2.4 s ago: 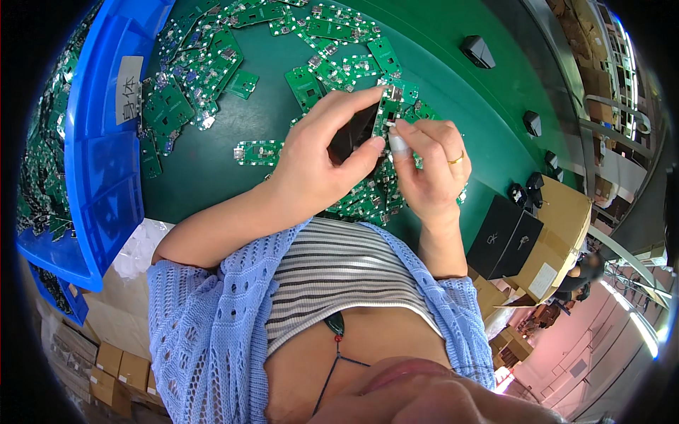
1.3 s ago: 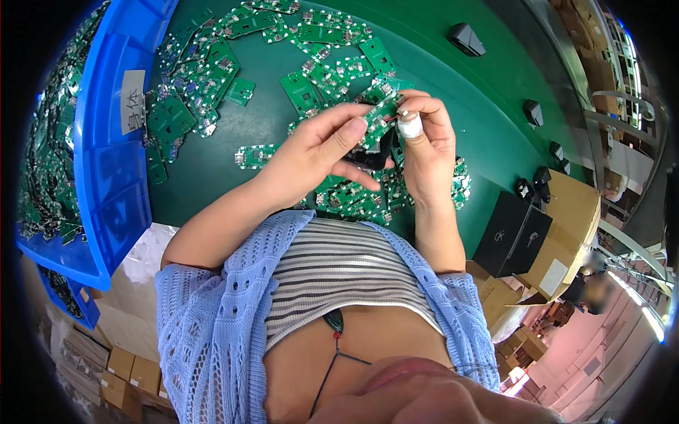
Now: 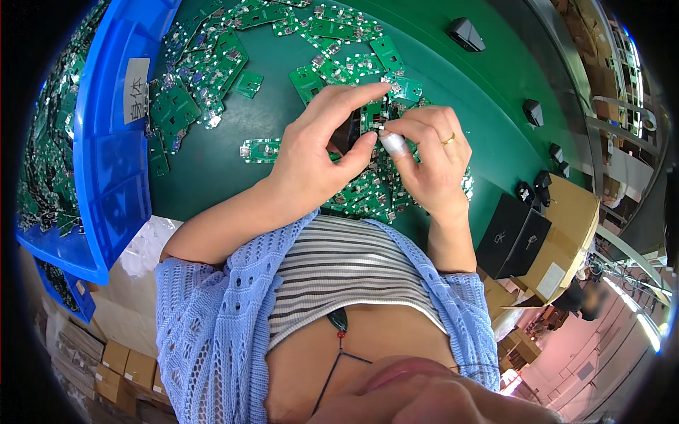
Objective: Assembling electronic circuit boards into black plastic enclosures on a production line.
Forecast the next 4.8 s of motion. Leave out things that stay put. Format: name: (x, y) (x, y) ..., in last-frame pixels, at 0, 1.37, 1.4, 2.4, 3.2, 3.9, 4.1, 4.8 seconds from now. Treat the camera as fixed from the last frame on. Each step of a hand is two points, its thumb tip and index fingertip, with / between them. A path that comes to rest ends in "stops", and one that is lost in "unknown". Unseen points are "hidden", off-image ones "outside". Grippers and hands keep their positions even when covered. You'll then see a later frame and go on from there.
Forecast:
black plastic enclosure: (350, 129) (346, 129) (348, 130) (362, 125) (361, 124) (375, 126) (374, 126) (399, 64)
green circuit board: (376, 117) (376, 118) (373, 119) (388, 139) (367, 146) (381, 121) (375, 118) (389, 58)
left hand: (369, 137)/(385, 88) (365, 141)/(389, 95) (367, 140)/(386, 91) (369, 139)/(372, 83) (366, 131)/(365, 84) (382, 148)/(372, 99) (372, 136)/(367, 95) (391, 53)/(385, 37)
right hand: (393, 134)/(396, 125) (395, 143)/(384, 128) (396, 136)/(386, 121) (402, 160)/(399, 137) (377, 161)/(381, 151) (386, 144)/(394, 132) (375, 144)/(390, 122) (394, 81)/(408, 38)

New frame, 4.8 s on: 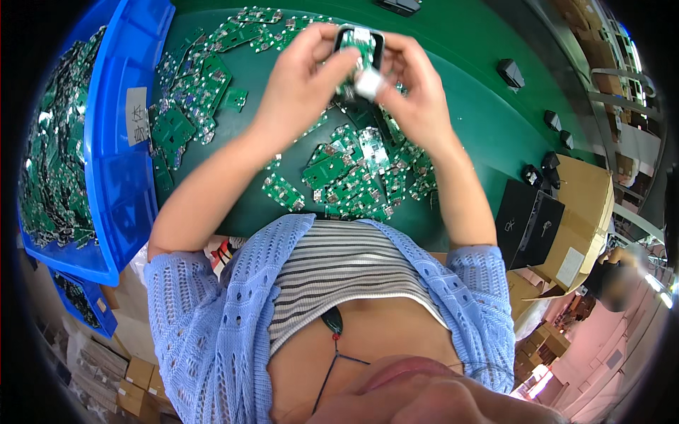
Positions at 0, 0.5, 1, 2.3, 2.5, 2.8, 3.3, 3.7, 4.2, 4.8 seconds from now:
black plastic enclosure: (359, 58) (337, 13) outside hidden hidden hidden hidden hidden hidden hidden
black plastic enclosure: (401, 4) (388, 7) (378, 82) (347, 129) (355, 144) (345, 121) (334, 125) (352, 125) (336, 128) (332, 122)
green circuit board: hidden hidden hidden hidden hidden (418, 95) (361, 123) (367, 116) (354, 110) (353, 113)
left hand: (357, 51)/(351, 37) outside (377, 90)/(382, 64) (340, 121)/(350, 106) (349, 134)/(353, 118) (340, 115)/(336, 102) (337, 111)/(331, 95) (352, 122)/(343, 103) (354, 126)/(349, 101) (348, 124)/(345, 112)
right hand: (368, 77)/(373, 34) (406, 22)/(407, 7) (409, 98)/(439, 70) (387, 131)/(384, 103) (388, 128)/(381, 110) (420, 117)/(426, 98) (376, 152)/(388, 108) (377, 144)/(390, 98) (368, 127)/(370, 112) (364, 135)/(369, 121)

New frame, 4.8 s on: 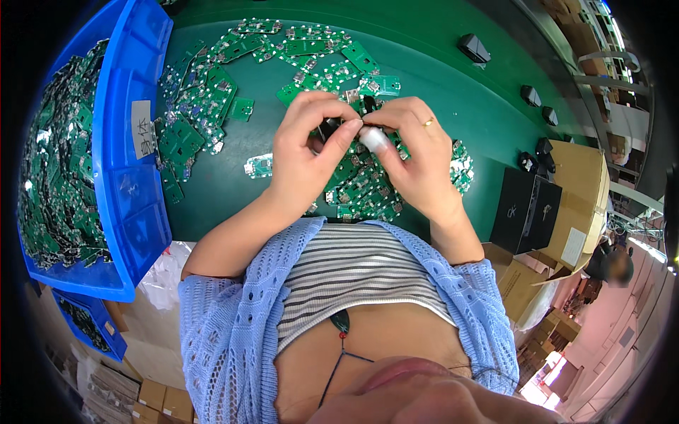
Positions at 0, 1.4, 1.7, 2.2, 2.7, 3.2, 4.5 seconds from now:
black plastic enclosure: (339, 124) (335, 127) (335, 128) (337, 117) (338, 129) (339, 119) (364, 113)
left hand: (354, 126)/(350, 114) (356, 129)/(354, 97) (355, 126)/(356, 100) (353, 116)/(352, 85) (356, 124)/(362, 92) (347, 110)/(345, 81) (364, 127)/(354, 105)
right hand: (370, 135)/(375, 121) (385, 144)/(374, 128) (383, 137)/(369, 125) (373, 129)/(393, 79) (372, 116)/(370, 96) (380, 108)/(382, 89) (379, 133)/(384, 121)

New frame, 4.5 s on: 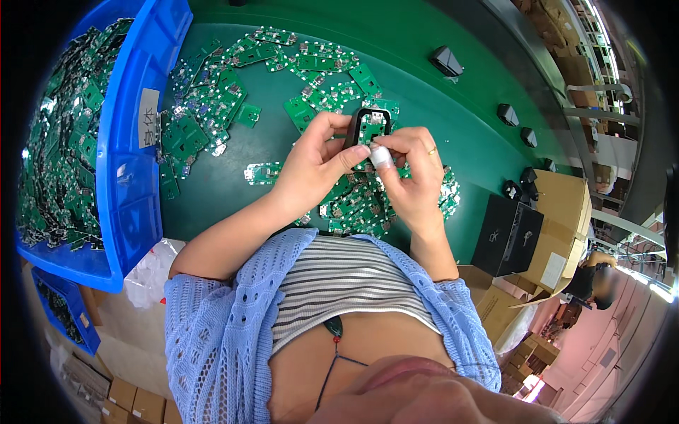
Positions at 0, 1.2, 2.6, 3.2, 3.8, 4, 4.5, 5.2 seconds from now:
black plastic enclosure: (367, 132) (418, 105) (376, 28) stops
green circuit board: (371, 129) (407, 102) (370, 21) (370, 21) hidden hidden hidden hidden
black plastic enclosure: (447, 60) (447, 60) (352, 144) (369, 153) (379, 137) (375, 139) (382, 139) (374, 147)
green circuit board: hidden hidden hidden (403, 104) (418, 145) (396, 147) (386, 136) (379, 143)
left hand: (365, 146)/(357, 124) (404, 102)/(400, 84) (327, 142)/(337, 126) (350, 145)/(361, 130) (366, 132)/(371, 123) (370, 133)/(369, 124) (370, 137)/(369, 124) (384, 146)/(381, 126)
right hand: (377, 153)/(384, 142) (401, 120)/(417, 83) (387, 92)/(401, 71) (419, 108)/(419, 92) (438, 161)/(447, 149) (423, 168)/(434, 151) (409, 155)/(419, 145) (393, 153)/(401, 138)

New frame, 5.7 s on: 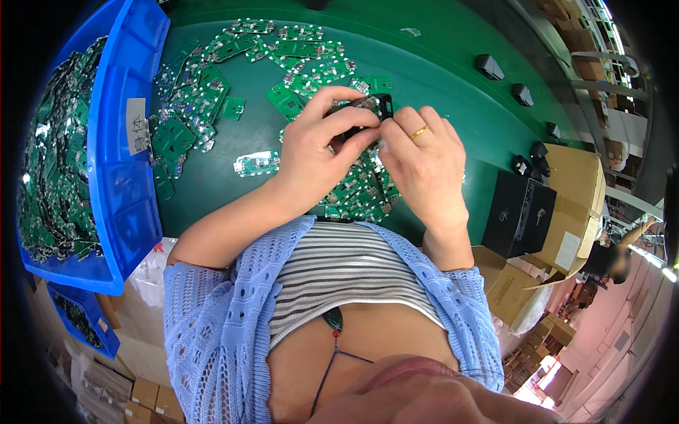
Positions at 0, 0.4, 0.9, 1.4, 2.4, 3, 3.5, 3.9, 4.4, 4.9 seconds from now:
black plastic enclosure: (355, 117) (344, 118) (346, 115) (339, 124) (339, 130) (339, 115) (345, 120) (335, 85) (349, 117) (361, 124)
green circuit board: (369, 110) (362, 116) (364, 115) (363, 114) (361, 116) (362, 107) (368, 111) (353, 87) (349, 144) (362, 136)
left hand: (374, 131)/(375, 118) (367, 123)/(368, 118) (359, 117)/(357, 91) (351, 125)/(364, 89) (359, 132)/(364, 100) (357, 118)/(360, 86) (359, 124)/(368, 90) (344, 96)/(342, 68) (358, 115)/(365, 105) (363, 132)/(370, 107)
right hand: (387, 143)/(386, 127) (375, 133)/(378, 117) (390, 134)/(393, 123) (386, 139)/(385, 129) (382, 145)/(379, 130) (376, 137)/(402, 93) (372, 116)/(381, 96) (369, 107)/(391, 77) (385, 157)/(406, 133) (379, 157)/(379, 144)

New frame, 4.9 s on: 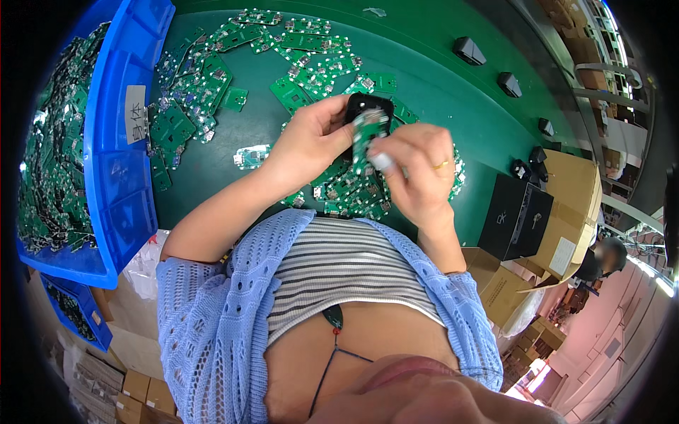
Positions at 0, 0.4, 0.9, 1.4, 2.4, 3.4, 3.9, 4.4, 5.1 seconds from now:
black plastic enclosure: (366, 122) (374, 115) (374, 119) (370, 119) (391, 101) (371, 3) stops
green circuit board: (369, 134) (383, 115) (382, 117) (376, 115) (391, 99) outside stops
black plastic enclosure: (469, 51) (469, 51) (469, 51) (469, 51) (469, 51) (407, 117) (354, 109) (333, 96) (340, 121)
green circuit board: hidden hidden hidden hidden hidden hidden hidden (395, 82) (353, 108)
left hand: (367, 130)/(375, 105) (376, 134)/(377, 93) (374, 137)/(374, 95) (372, 135)/(371, 91) (391, 103)/(391, 76) (385, 126)/(394, 99) (329, 114)/(330, 91) (320, 97)/(328, 83) (340, 110)/(346, 98)
right hand: (382, 155)/(384, 142) (390, 137)/(391, 127) (391, 148)/(387, 130) (384, 148)/(383, 126) (392, 122)/(408, 87) (423, 136)/(421, 110) (402, 107)/(396, 81) (411, 92)/(410, 81) (391, 120)/(401, 102)

